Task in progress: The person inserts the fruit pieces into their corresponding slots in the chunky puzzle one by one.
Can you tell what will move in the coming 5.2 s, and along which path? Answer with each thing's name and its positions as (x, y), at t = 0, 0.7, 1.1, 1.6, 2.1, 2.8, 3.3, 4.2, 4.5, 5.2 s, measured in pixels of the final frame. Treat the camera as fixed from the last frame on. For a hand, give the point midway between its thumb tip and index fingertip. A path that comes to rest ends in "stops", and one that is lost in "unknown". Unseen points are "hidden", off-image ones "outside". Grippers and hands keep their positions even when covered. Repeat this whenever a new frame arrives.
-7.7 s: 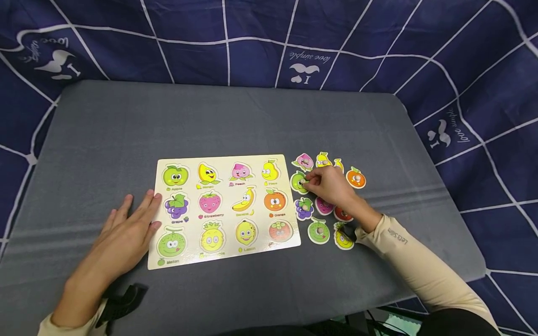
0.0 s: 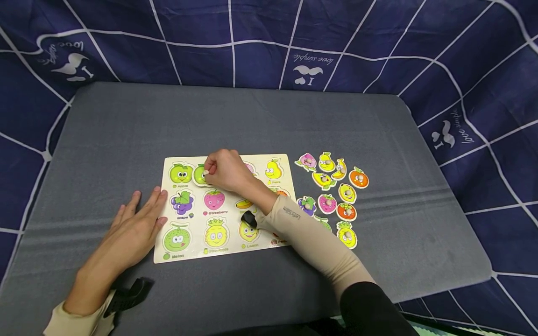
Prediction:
green apple puzzle piece: (203, 175) (193, 174) (189, 173) (185, 173) stops
right hand: (202, 175) (190, 174) (185, 173) (182, 173) (177, 173) unknown

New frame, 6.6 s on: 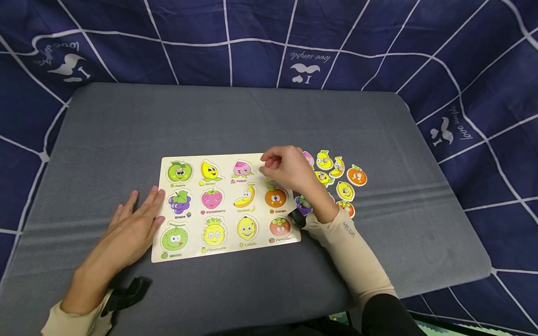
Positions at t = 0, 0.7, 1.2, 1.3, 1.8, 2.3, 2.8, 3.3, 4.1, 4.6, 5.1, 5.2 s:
right hand: (258, 166) (283, 162) (299, 161) (301, 161) (311, 166) (319, 170) (323, 174) (322, 178) stops

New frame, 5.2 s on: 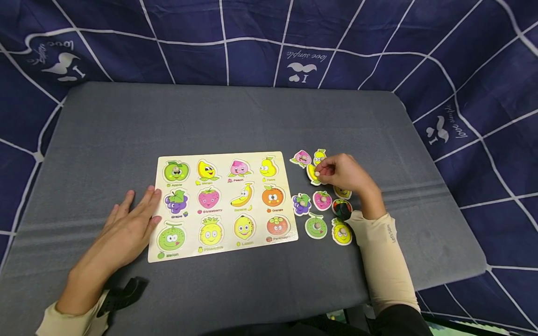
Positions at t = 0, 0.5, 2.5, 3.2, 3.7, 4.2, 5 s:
yellow mango puzzle piece: (314, 173) (309, 172) hidden hidden (250, 170) (241, 169) (231, 169)

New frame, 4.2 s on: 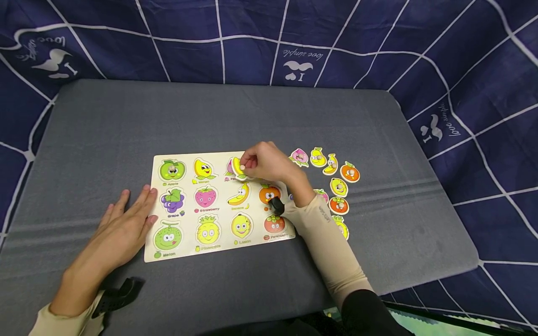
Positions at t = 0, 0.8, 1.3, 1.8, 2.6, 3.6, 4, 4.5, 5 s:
yellow mango puzzle piece: (239, 168) (228, 168) (222, 168) (218, 167) (208, 167) (202, 167) stops

